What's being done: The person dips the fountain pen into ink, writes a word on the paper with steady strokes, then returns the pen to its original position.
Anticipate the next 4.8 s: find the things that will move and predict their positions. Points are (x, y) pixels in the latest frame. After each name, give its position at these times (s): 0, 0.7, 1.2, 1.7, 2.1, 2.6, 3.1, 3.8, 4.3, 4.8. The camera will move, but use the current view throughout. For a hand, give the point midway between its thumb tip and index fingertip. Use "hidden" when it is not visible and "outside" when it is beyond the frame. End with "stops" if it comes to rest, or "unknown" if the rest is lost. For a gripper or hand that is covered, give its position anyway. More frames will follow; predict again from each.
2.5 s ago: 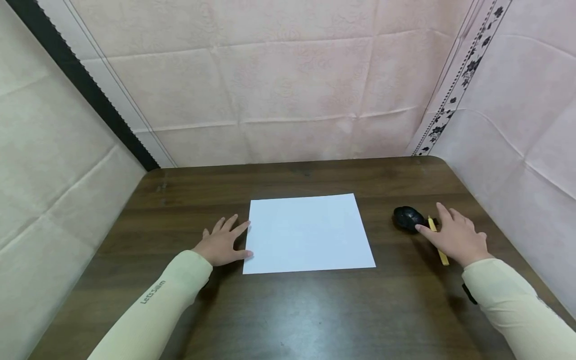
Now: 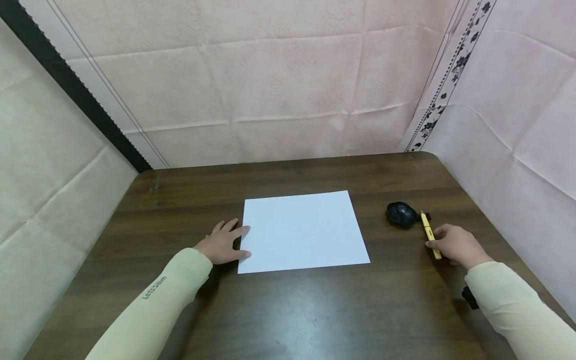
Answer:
yellow fountain pen: (430, 235) (431, 235) (434, 227) (430, 215) (427, 216) (421, 217) (418, 219) (418, 219) stops
right hand: (431, 240) (431, 240) (434, 232) (431, 222) (429, 222) (426, 221) (421, 223) (420, 222) (419, 219) (420, 216)

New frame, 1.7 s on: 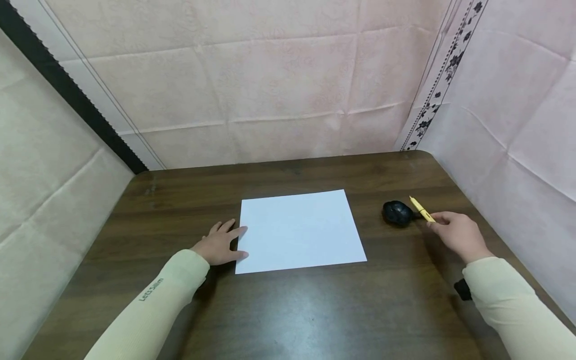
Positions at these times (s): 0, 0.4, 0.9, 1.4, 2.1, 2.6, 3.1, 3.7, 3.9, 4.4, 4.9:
yellow fountain pen: (425, 213) (421, 213) (415, 215) (413, 217) (412, 217) (412, 215) (413, 213) (419, 203) (417, 200) (412, 194) (396, 190)
right hand: (427, 220) (424, 219) (421, 219) (417, 221) (416, 220) (414, 217) (416, 214) (419, 202) (417, 200) (410, 193) (394, 190)

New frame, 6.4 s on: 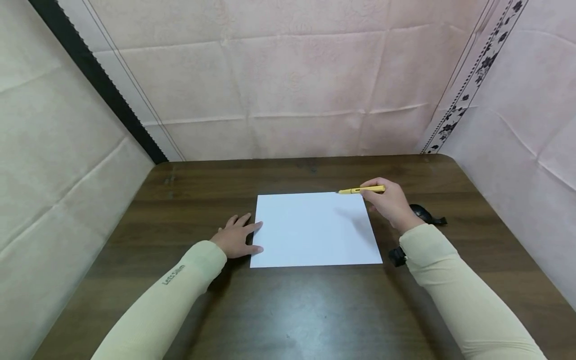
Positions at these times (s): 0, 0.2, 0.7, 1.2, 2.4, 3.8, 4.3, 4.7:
yellow fountain pen: (361, 190) (352, 191) (339, 194) (328, 199) (315, 205) (316, 206) (319, 206) (322, 206)
right hand: (359, 190) (352, 191) (337, 194) (325, 199) (311, 206) (314, 206) (317, 205) (321, 205)

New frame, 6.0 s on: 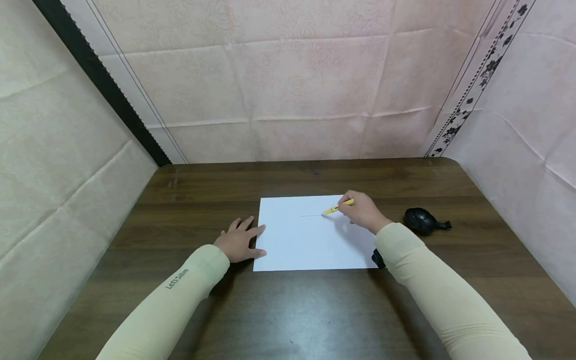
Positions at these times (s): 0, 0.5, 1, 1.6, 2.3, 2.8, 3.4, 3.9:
right hand: (337, 207) (342, 207) (345, 206) (346, 207) (341, 201) (335, 201) (331, 198) (328, 199)

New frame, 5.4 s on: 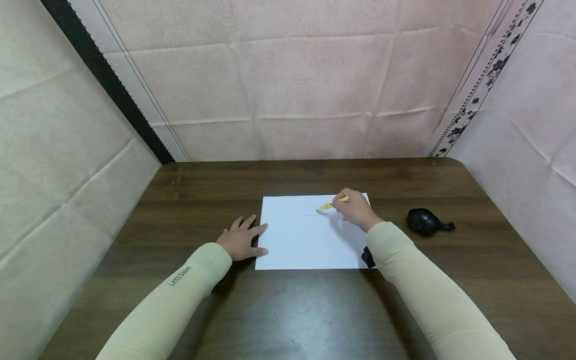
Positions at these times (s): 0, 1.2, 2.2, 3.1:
yellow fountain pen: (332, 204) (333, 209) (333, 213) (332, 218)
right hand: (332, 203) (332, 208) (332, 213) (330, 218)

